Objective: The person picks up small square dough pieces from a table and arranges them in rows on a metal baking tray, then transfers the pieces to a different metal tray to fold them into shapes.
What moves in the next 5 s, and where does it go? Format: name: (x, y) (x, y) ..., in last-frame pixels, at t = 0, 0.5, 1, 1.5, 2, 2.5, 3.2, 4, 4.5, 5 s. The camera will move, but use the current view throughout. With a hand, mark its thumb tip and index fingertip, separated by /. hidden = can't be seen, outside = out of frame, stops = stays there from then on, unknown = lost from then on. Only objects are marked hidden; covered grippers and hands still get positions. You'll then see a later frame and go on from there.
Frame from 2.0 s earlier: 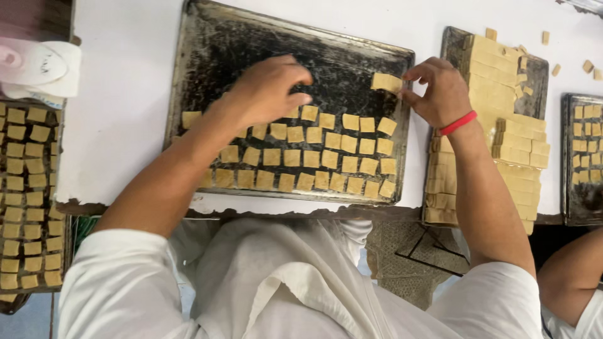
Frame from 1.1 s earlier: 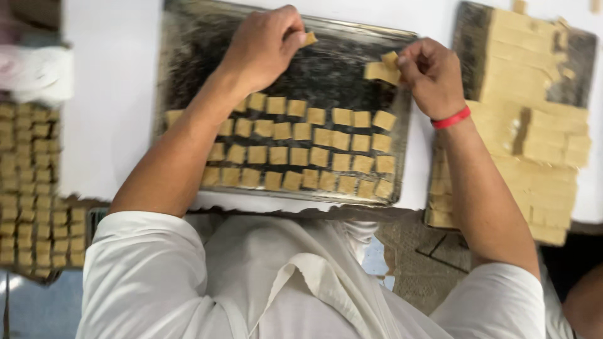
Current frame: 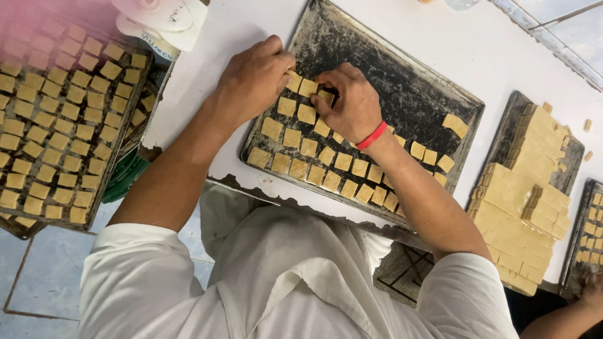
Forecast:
square dough piece: (450, 121) (450, 121) (450, 121) (450, 121) (450, 121) (443, 113) (445, 101) (309, 50) (307, 53) (303, 53)
square dough piece: (461, 129) (461, 129) (461, 129) (461, 129) (461, 129) (456, 120) (450, 113) (332, 65) (328, 61) (320, 63)
left hand: (289, 80)/(284, 73) (287, 107)/(286, 91) (286, 119)/(284, 93) (289, 74)/(282, 62) (290, 70)/(279, 66) (287, 71)/(279, 68) (285, 56)/(283, 50) (306, 53)/(301, 50) (304, 60)/(301, 45) (304, 57)/(300, 40)
right hand: (314, 98)/(321, 84) (318, 112)/(325, 98) (307, 126)/(318, 108) (441, 125)/(449, 114) (420, 154)/(426, 139) (464, 118)/(470, 113) (453, 102)/(454, 102) (338, 62)/(341, 57) (330, 71)/(339, 58) (326, 72)/(330, 57)

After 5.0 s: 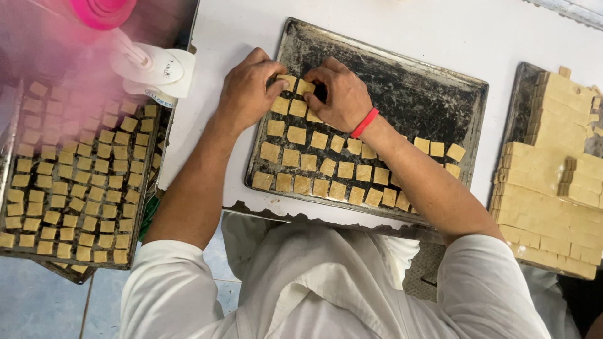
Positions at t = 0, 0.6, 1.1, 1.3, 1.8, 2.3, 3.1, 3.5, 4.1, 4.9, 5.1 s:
small stack of dough strips: hidden hidden hidden hidden hidden (556, 152) (540, 112) (469, 101) (450, 102) stops
square dough piece: hidden hidden hidden hidden hidden hidden hidden hidden hidden (398, 77) (352, 77)
square dough piece: hidden hidden hidden hidden hidden hidden hidden hidden (431, 86) (436, 110) (397, 106)
left hand: (287, 86)/(281, 72) (266, 58)/(268, 51) (282, 53)/(284, 48) (280, 57)/(280, 53) (280, 65)/(280, 58) (278, 64)/(278, 57) (286, 54)/(290, 47) (382, 101)/(382, 88) (391, 83)/(387, 83) (388, 75)/(384, 76) (339, 79)/(335, 80)
right hand: (309, 96)/(310, 82) (381, 81)/(388, 66) (431, 104)/(432, 93) (470, 118)/(472, 111) (499, 155)/(493, 143) (509, 158)/(505, 144) (482, 108)/(479, 98) (412, 105)/(420, 87) (427, 87)/(428, 93) (434, 107)/(434, 111) (401, 105)/(398, 113)

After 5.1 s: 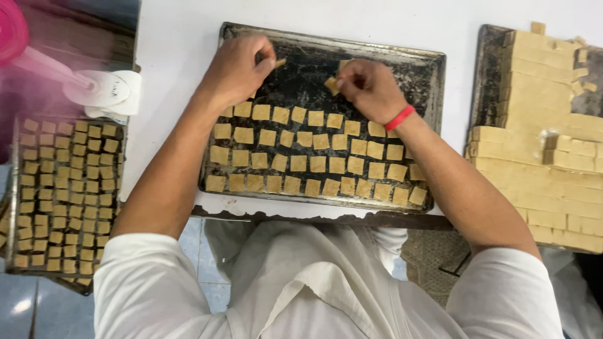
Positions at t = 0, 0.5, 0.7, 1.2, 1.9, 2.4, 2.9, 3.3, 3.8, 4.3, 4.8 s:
small stack of dough strips: (343, 66) (343, 66) (343, 66) (367, 76) (365, 68) (365, 68) (365, 68) (368, 72) (387, 69) stops
square dough piece: (279, 63) (272, 94) (273, 93) stops
square dough piece: (332, 85) (292, 93) stops
square dough piece: hidden hidden hidden hidden hidden hidden hidden hidden (389, 69) (370, 102) (370, 102)
left hand: (273, 67)/(270, 69) (271, 82)/(271, 78) (295, 86)/(292, 75) (346, 75)/(340, 78) (300, 41)/(301, 44) (363, 83)/(373, 66) (335, 83)/(335, 65) (347, 78)/(344, 71) (327, 75)/(323, 75) (334, 84)/(332, 76) (348, 63)/(342, 66)
right hand: (344, 83)/(344, 91) (316, 83)/(316, 80) (375, 66)/(376, 62) (373, 79)/(376, 80) (322, 89)/(323, 88) (392, 80)/(366, 92) (490, 100)/(503, 88) (363, 82)/(371, 78) (375, 73)/(373, 79) (380, 79)/(381, 75) (374, 67)/(377, 70)

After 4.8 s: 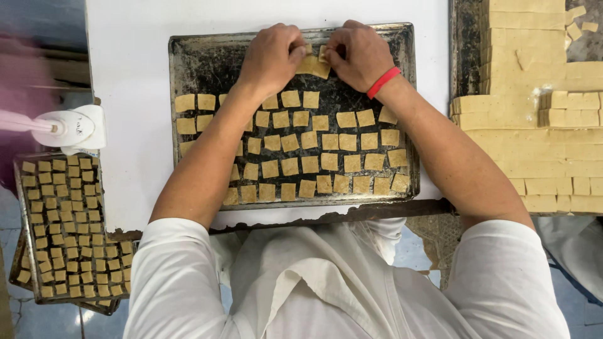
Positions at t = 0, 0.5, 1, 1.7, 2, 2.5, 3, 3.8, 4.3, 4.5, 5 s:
square dough piece: (307, 49) (324, 50) (327, 92) stops
square dough piece: (324, 53) (340, 56) (348, 84) (336, 93) stops
square dough piece: hidden hidden hidden (315, 61) (340, 55) (359, 91) stops
square dough piece: hidden hidden hidden (324, 46) (366, 53) (383, 83) (381, 86) (378, 92) stops
square dough piece: hidden hidden hidden hidden hidden hidden hidden (323, 57) (352, 75) (357, 72) (368, 64)
square dough piece: hidden hidden hidden hidden hidden hidden hidden (372, 76) (384, 69) stops
left hand: (303, 51)/(298, 55) (320, 45)/(318, 55) (327, 100)/(324, 78) (318, 63)/(311, 67) (339, 65)/(329, 71) (346, 86)/(337, 75) (283, 55)/(278, 42) (316, 62)/(314, 63) (346, 71)/(341, 72) (350, 68)/(347, 70) (229, 53)/(227, 41)
right hand: (331, 51)/(335, 53) (347, 56)/(350, 62) (350, 93)/(355, 73) (331, 47)/(332, 51) (374, 55)/(375, 61) (383, 85)/(390, 77) (328, 67)/(331, 54) (379, 66)/(377, 58) (399, 64)/(397, 53) (409, 75)/(411, 61) (468, 94)/(461, 82)

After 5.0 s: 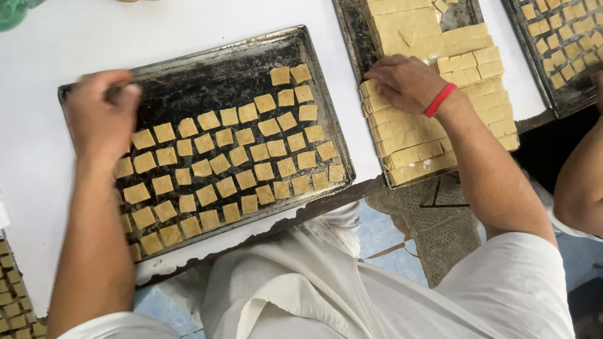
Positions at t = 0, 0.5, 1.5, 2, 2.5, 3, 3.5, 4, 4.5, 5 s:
thick stack of dough strips: (371, 89) (374, 89) (337, 42) (256, 72) (274, 91) (267, 82) (259, 72) (236, 78) (233, 84) (231, 80)
short dough strip: hidden hidden hidden (224, 71) (254, 91) (249, 93) (253, 94) hidden hidden hidden
left hand: (136, 95)/(131, 84) (52, 146)/(49, 137) (83, 121)/(85, 117) (215, 69)/(220, 74) (248, 82)/(247, 87) (243, 96)/(235, 85) (253, 84)/(248, 78) (225, 80)/(228, 79) (222, 82)/(224, 84) (205, 102)/(199, 96)
right hand: (376, 84)/(368, 75) (381, 91)/(377, 83) (348, 41)/(338, 32) (261, 70)/(249, 61) (277, 90)/(269, 83) (270, 79)/(262, 72) (264, 64)/(251, 57) (239, 73)/(226, 58) (231, 82)/(215, 61) (221, 91)/(216, 84)

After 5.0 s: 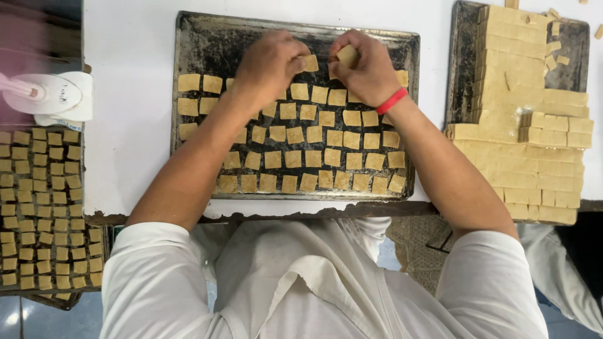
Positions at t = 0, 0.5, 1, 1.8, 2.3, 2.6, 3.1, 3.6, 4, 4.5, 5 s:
thick stack of dough strips: (347, 57) (318, 60) (309, 48) (300, 53) (295, 53) (294, 56) (290, 52) (296, 55) (300, 62) (281, 65) (273, 47)
square dough piece: (308, 63) (290, 68) hidden hidden hidden hidden hidden hidden hidden hidden hidden
short dough strip: hidden hidden hidden hidden hidden hidden hidden (262, 41) (255, 81) (251, 64) hidden
left hand: (305, 67)/(301, 59) (289, 79)/(284, 59) (302, 60)/(298, 61) (290, 56)/(289, 60) (283, 51)/(283, 58) (285, 52)/(282, 57) (285, 58)/(279, 53) (262, 40)/(258, 40) (256, 73)/(256, 68) (250, 58)/(249, 56) (267, 66)/(261, 66)
right hand: (330, 63)/(332, 54) (311, 74)/(312, 61) (308, 61)/(300, 33) (299, 61)/(300, 42) (294, 60)/(292, 42) (295, 57)/(291, 42) (290, 59)/(287, 41) (298, 53)/(295, 40) (300, 58)/(296, 49) (284, 61)/(276, 47) (276, 53)/(272, 33)

